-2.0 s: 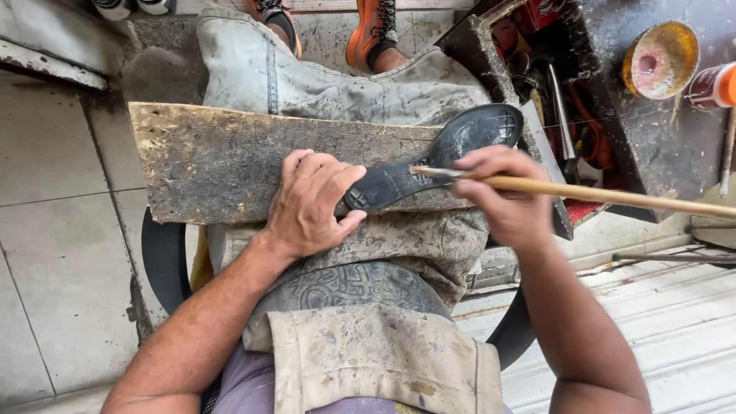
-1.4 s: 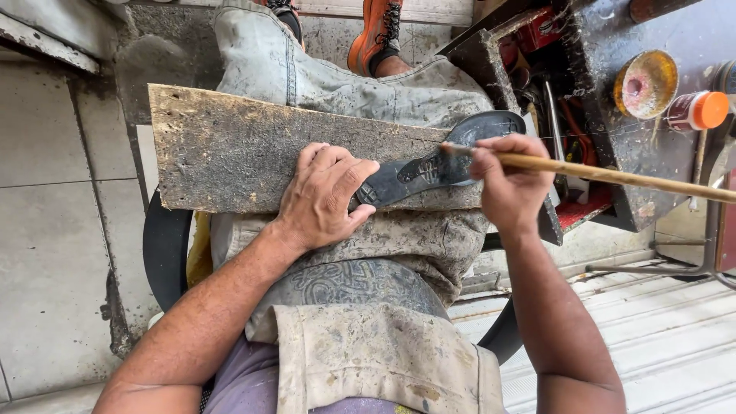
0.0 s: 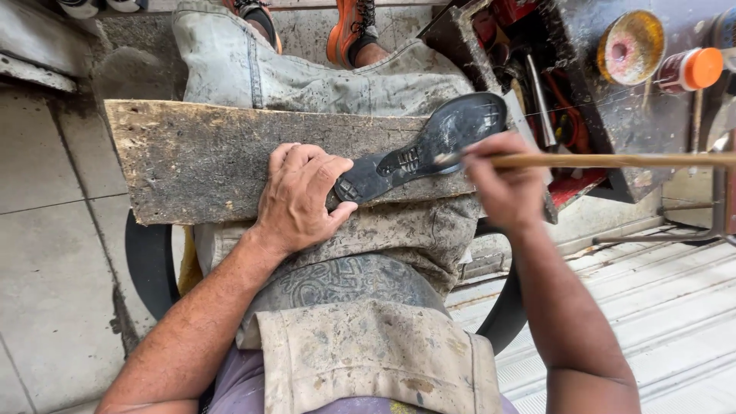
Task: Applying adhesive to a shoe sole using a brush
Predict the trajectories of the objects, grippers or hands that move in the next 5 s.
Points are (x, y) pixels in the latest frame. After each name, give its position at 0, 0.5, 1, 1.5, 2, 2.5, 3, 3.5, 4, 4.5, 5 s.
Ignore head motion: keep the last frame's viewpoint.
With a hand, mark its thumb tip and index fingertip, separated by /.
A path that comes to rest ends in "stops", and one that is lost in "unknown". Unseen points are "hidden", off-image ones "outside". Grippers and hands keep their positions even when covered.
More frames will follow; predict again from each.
long wooden-handled brush: (592, 161) (573, 144) (557, 125) (563, 131) (590, 143) (585, 149) (597, 134) (606, 121) outside outside (629, 142)
left hand: (351, 201)/(351, 163) (353, 201)/(352, 163) (356, 202)/(352, 163) (356, 201)/(351, 164) (354, 200)/(349, 163) (351, 202)/(347, 165) (353, 202)/(349, 168) (353, 200)/(347, 168) (355, 209)/(347, 180) (353, 202)/(350, 166) (345, 208)/(336, 166)
right hand: (467, 158)/(467, 154) (461, 132)/(475, 133) (427, 138)/(441, 136) (430, 164)/(442, 159) (478, 152)/(487, 153) (446, 172)/(454, 171) (487, 103)/(498, 106) (489, 144)/(501, 143) (662, 105)/(666, 111) (650, 49)/(662, 40) (607, 111)/(616, 127)

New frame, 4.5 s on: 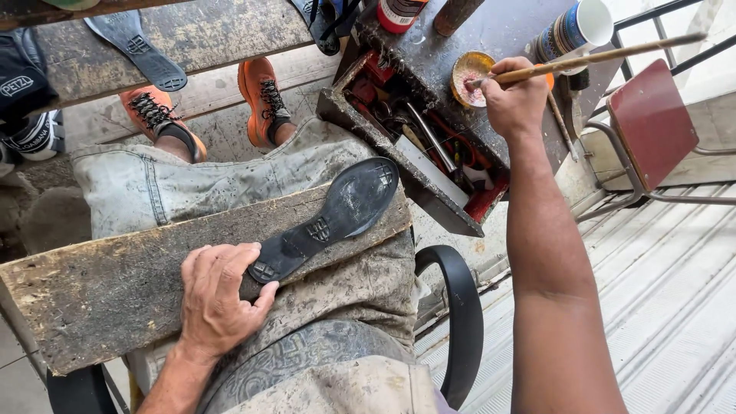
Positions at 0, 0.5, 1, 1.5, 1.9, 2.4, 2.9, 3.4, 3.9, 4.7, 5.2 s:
long wooden-handled brush: (581, 61) (472, 168) (423, 227) (406, 222) (383, 194) (382, 176) (396, 197) (352, 175) (367, 177) (407, 171) (584, 78)
left hand: (273, 282)/(254, 253) (266, 290)/(238, 258) (260, 283)/(237, 257) (262, 281)/(236, 255) (259, 280)/(235, 257) (263, 280)/(237, 257) (260, 280)/(235, 254) (259, 280)/(229, 256) (259, 282)/(229, 256) (263, 279)/(237, 255) (257, 275)/(235, 260)
right hand: (487, 81)/(491, 73) (447, 148)/(457, 159) (311, 236)/(319, 230) (285, 254)/(293, 249) (282, 244)/(294, 237) (293, 234)/(300, 230) (286, 226)/(296, 223) (252, 246)/(255, 240) (271, 230)/(279, 224) (306, 250)/(311, 247) (500, 84)/(508, 76)

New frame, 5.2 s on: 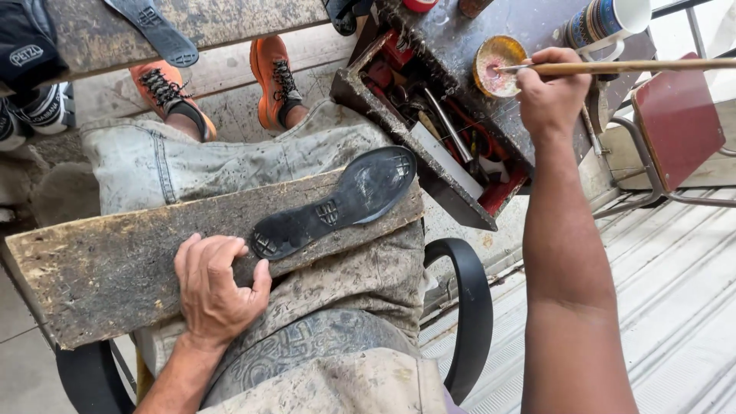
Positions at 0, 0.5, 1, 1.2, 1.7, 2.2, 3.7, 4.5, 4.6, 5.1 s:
long wooden-handled brush: (615, 67) (566, 69) (361, 139) (353, 149) (368, 192) (389, 193) (396, 183) (376, 186) (392, 204) (458, 244)
left hand: (261, 260)/(239, 244) (254, 261)/(230, 239) (233, 257)/(218, 226) (234, 256)/(217, 224) (245, 260)/(221, 224) (253, 259)/(227, 220) (251, 254)/(225, 221) (240, 257)/(224, 222) (247, 258)/(227, 221) (256, 256)/(232, 220)
right hand: (523, 71)/(532, 62) (526, 66)/(541, 61) (284, 228)/(285, 216) (279, 236)/(281, 221) (281, 253)/(283, 254) (294, 235)/(296, 238) (278, 228)/(292, 221) (272, 249)/(275, 254) (288, 249)/(293, 256) (358, 216)/(368, 226)

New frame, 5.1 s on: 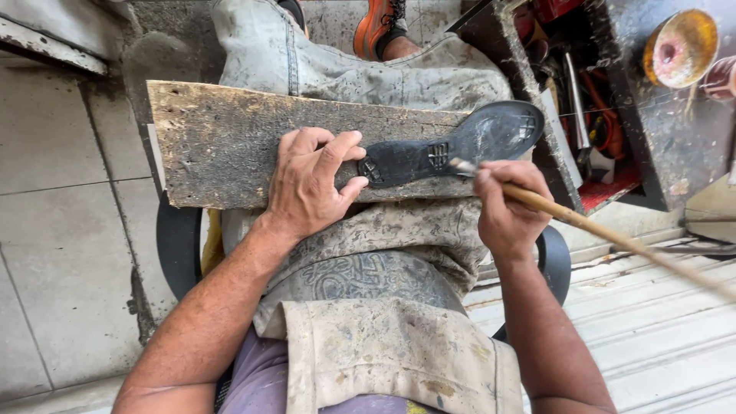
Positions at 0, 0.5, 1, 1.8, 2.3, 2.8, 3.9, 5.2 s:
long wooden-handled brush: (592, 228) (585, 203) (581, 156) outside (680, 127) (603, 161) (644, 123) (637, 146)
left hand: (363, 177)/(361, 133) (364, 176)/(361, 133) (365, 178)/(361, 136) (345, 182)/(355, 146) (381, 189)/(379, 136) (375, 186)/(377, 138) (376, 187)/(379, 137) (373, 185)/(377, 143)
right hand: (481, 169)/(490, 181) (440, 177)/(453, 179) (442, 131)/(460, 133) (692, 54)/(703, 49) (607, 115)/(635, 116) (452, 173)/(465, 169) (517, 148)/(524, 148) (487, 117)/(502, 122)

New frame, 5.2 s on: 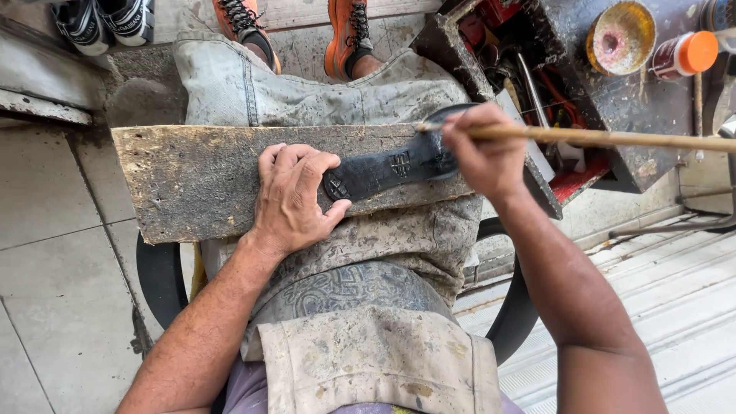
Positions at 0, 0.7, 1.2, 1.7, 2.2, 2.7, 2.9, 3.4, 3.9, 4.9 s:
long wooden-handled brush: (581, 137) (585, 130) (562, 129) (496, 151) (483, 153) (519, 194) (515, 232) (534, 239) (567, 201) (671, 170)
left hand: (341, 201)/(336, 161) (340, 200)/(335, 163) (341, 201)/(333, 161) (345, 201)/(329, 153) (325, 200)/(328, 155) (330, 204)/(333, 155) (333, 203)/(336, 154) (334, 203)/(336, 157) (342, 201)/(339, 156) (391, 202)/(399, 145)
right hand: (441, 124)/(454, 128) (445, 169)/(458, 166) (425, 145)/(438, 144) (348, 173)/(362, 172) (343, 172)/(350, 176) (407, 174)/(419, 180) (389, 212)/(398, 223) (398, 214)/(409, 222) (430, 190)/(444, 191) (602, 143)/(620, 142)

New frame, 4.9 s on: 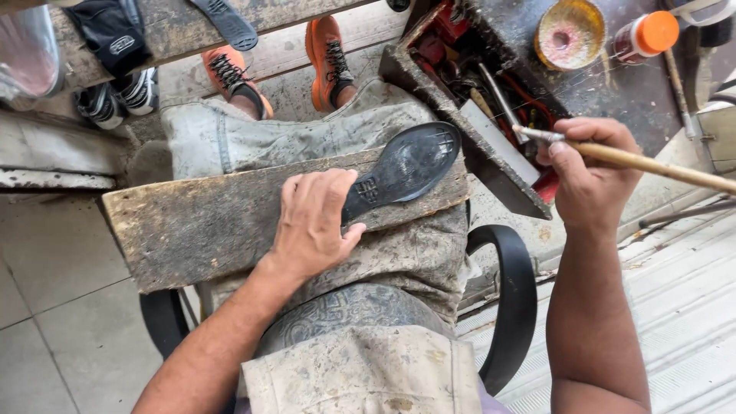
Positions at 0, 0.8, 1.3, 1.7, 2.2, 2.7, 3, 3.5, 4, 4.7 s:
long wooden-handled brush: (627, 159) outside (681, 43) (599, 73) (529, 103) (548, 108) (551, 125) (528, 85) (510, 84) (554, 171)
black rubber shoe sole: (379, 184) (366, 195) stops
left hand: (361, 226)/(353, 173) (336, 241)/(323, 198) (330, 237)/(316, 198) (330, 237)/(312, 199) (320, 239)/(304, 203) (321, 239)/(305, 205) stops
right hand: (555, 140)/(570, 137) (606, 3)/(616, 8) (609, 31)/(624, 32) (545, 77)/(562, 71) (409, 154)/(418, 147) (433, 133)/(442, 130) (427, 138)/(433, 140) (416, 135)/(425, 131) (406, 168)/(409, 167) (436, 151)/(434, 164)

